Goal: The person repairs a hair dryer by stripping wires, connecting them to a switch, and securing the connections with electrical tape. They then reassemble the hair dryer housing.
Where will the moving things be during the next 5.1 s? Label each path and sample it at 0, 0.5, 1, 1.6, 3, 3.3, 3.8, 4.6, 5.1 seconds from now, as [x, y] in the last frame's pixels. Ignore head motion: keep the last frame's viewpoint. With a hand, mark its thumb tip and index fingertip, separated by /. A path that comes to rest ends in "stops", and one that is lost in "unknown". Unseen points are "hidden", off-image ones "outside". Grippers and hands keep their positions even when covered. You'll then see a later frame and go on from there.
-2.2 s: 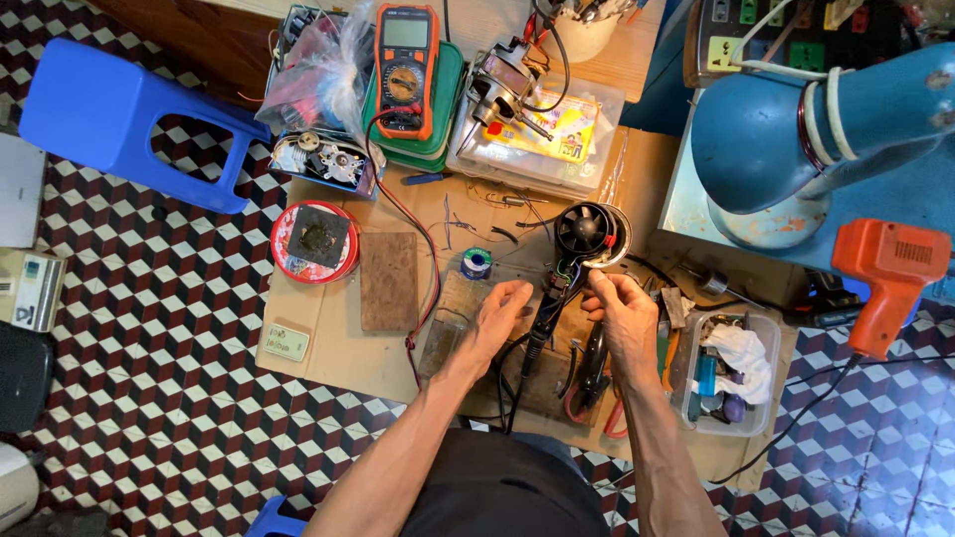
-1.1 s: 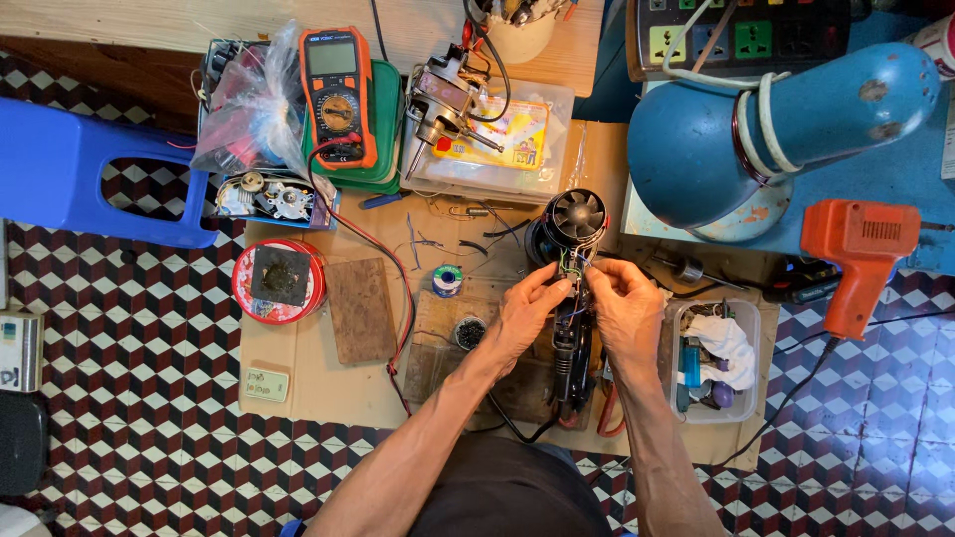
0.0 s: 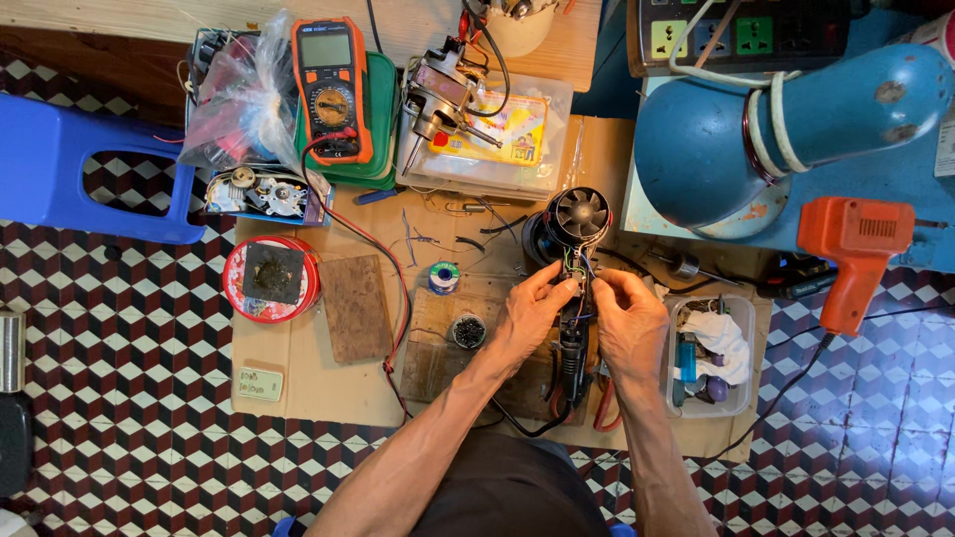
opened black hair dryer with exposed fan and cord: [576, 279] [574, 278] [576, 280] [574, 281] [563, 293] stops
left hand: [571, 283]/[560, 262] [569, 283]/[565, 260] [571, 282]/[558, 263] [567, 284]/[555, 266] [564, 276]/[558, 283] [564, 276]/[562, 283] [565, 275]/[563, 283] [566, 268]/[556, 286] [564, 267]/[561, 279]
right hand: [598, 280]/[599, 273] [595, 281]/[595, 272] [596, 307]/[594, 304] [590, 310]/[594, 289] [578, 328]/[579, 300] [577, 328]/[577, 303] [580, 325]/[582, 301] [586, 322]/[585, 297] [588, 318]/[586, 291]

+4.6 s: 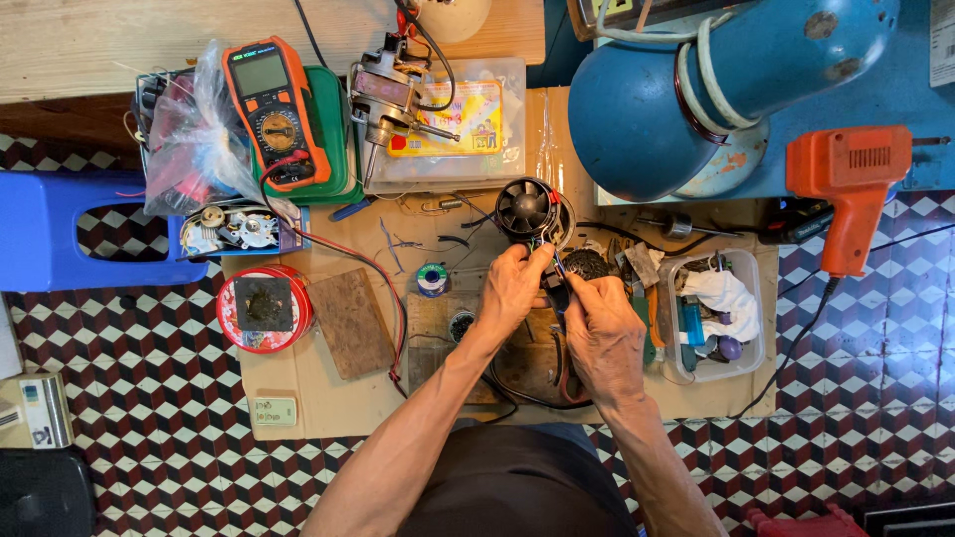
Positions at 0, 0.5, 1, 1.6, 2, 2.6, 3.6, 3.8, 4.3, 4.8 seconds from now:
opened black hair dryer with exposed fan and cord: [549, 268] [548, 266] [550, 266] [549, 268] [547, 270] [549, 270] [549, 270] [557, 266] [571, 264] [577, 262]
left hand: [547, 246]/[543, 265] [545, 245]/[547, 257] [549, 250]/[551, 256] [546, 248]/[546, 263] [543, 249]/[543, 269] [545, 250]/[551, 265] [548, 251]/[553, 261] [543, 249]/[556, 258] [549, 246]/[567, 258] [559, 254]/[570, 264]
right hand: [572, 299]/[568, 274] [574, 294]/[567, 268] [582, 291]/[570, 265] [582, 292]/[574, 265] [575, 296]/[569, 268] [574, 296]/[570, 266] [572, 297]/[564, 266] [582, 290]/[575, 261] [596, 286]/[584, 258] [605, 284]/[592, 256]

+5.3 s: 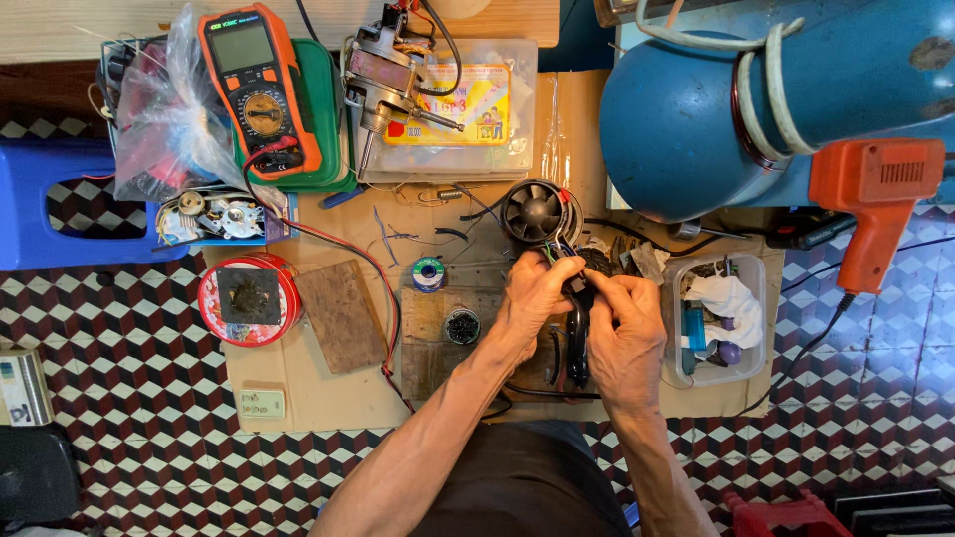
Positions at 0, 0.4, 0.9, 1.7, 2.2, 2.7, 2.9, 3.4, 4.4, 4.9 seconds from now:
left hand: [576, 262]/[569, 258] [559, 266]/[560, 268] [555, 268]/[554, 274] [574, 280]/[552, 268] [574, 275]/[553, 261] [571, 276]/[549, 264] [555, 269]/[551, 273] [557, 269]/[552, 267] [558, 263]/[555, 257] [573, 255]/[567, 252]
right hand: [599, 296]/[591, 271] [596, 300]/[616, 263] [589, 303]/[600, 272] [591, 308]/[600, 298] [585, 308]/[596, 307] [584, 303]/[595, 299] [582, 302]/[593, 303] [584, 299]/[594, 302] [591, 297]/[599, 283] [606, 285]/[609, 267]

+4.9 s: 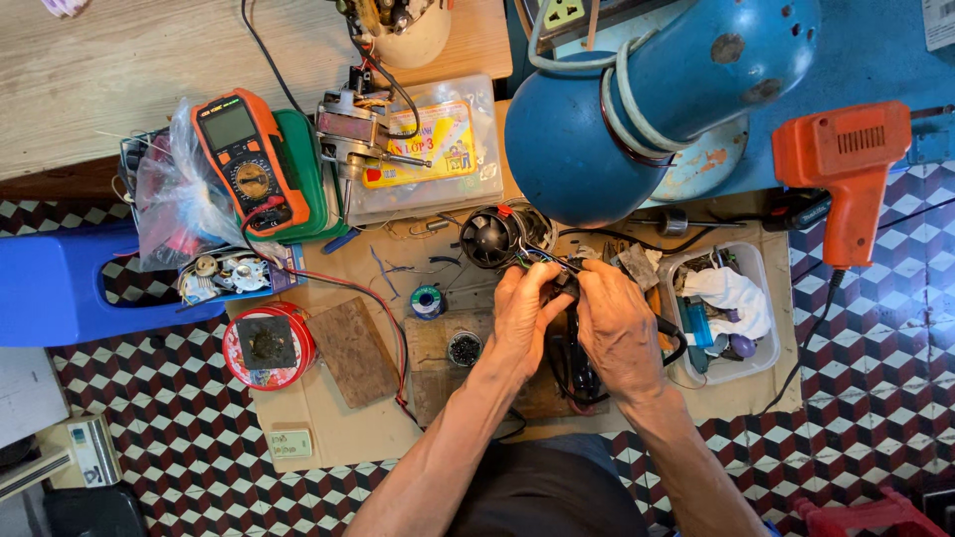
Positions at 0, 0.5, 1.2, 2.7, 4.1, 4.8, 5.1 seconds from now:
left hand: [550, 266]/[548, 263] [555, 264]/[539, 263] [555, 265]/[540, 263] [549, 295]/[541, 251] [579, 258]/[566, 261] [560, 275]/[551, 258] [552, 268]/[539, 249]
right hand: [583, 291]/[582, 273] [585, 293]/[584, 275] [582, 282]/[590, 278] [586, 268]/[592, 257] [588, 278]/[599, 263] [654, 337]/[656, 326] [648, 313]/[651, 303]

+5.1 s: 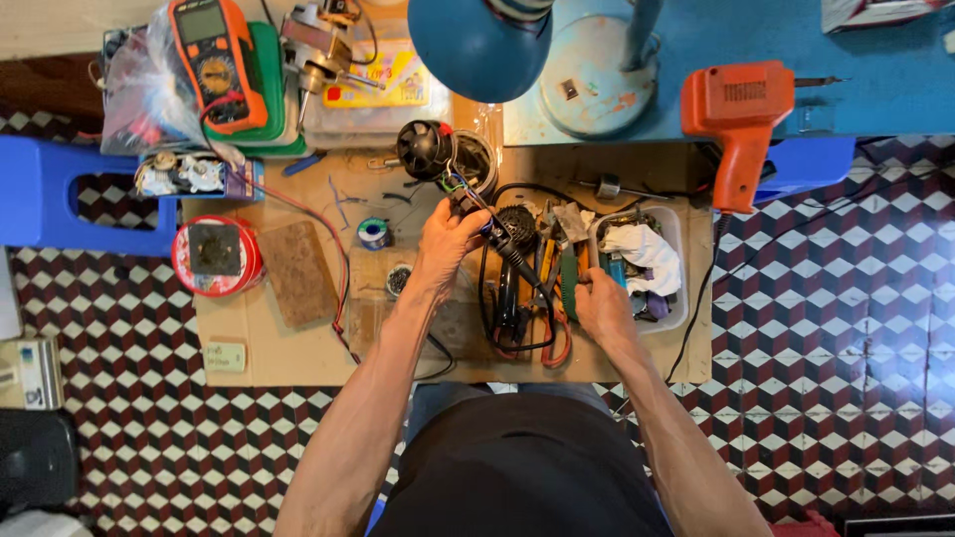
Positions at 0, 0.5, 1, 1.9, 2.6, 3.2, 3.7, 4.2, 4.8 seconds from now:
opened black hair dryer with exposed fan and cord: [479, 213] [468, 207] [479, 203] [471, 204] [473, 201] [469, 198] [467, 200] [463, 197] [445, 185]
left hand: [484, 213]/[477, 198] [485, 202]/[476, 190] [492, 206]/[485, 197] [493, 228]/[478, 187] [490, 210]/[478, 186] [482, 210]/[483, 197] [485, 222]/[479, 199] [482, 205]/[460, 180] [448, 198]/[435, 160]
right hand: [572, 274]/[578, 268] [573, 259]/[572, 256] [556, 265]/[553, 262] [497, 224]/[490, 207] [498, 228]/[487, 211] [498, 227]/[482, 210] [495, 232]/[478, 214] [492, 235]/[481, 214] [470, 190]/[469, 189]

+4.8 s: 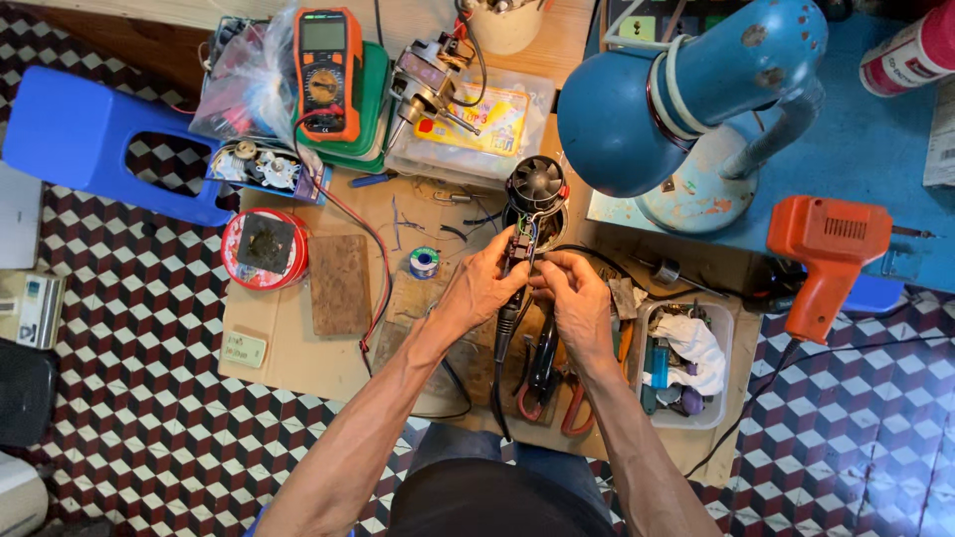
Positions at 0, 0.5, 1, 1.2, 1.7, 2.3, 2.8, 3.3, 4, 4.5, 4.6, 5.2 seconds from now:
opened black hair dryer with exposed fan and cord: [521, 251] [531, 253] [547, 261] [552, 264] [562, 262] [569, 254] [564, 253] [554, 247] stops
left hand: [523, 265]/[515, 223] [535, 270]/[521, 224] [546, 286]/[532, 234] [545, 294]/[534, 240] [553, 283]/[548, 242] [562, 273]/[555, 241] [557, 272]/[551, 242] [547, 273]/[541, 237] [545, 269]/[540, 237] [526, 248]/[551, 257] stops
right hand: [547, 263]/[542, 259] [552, 266]/[548, 259] [558, 277]/[563, 268] [556, 282]/[567, 270] [566, 279]/[580, 270] [573, 272]/[585, 264] [569, 270]/[581, 264] [560, 258]/[568, 254] [560, 259]/[567, 253] [564, 247]/[565, 244] [559, 246]/[557, 242] [555, 248]/[551, 241]

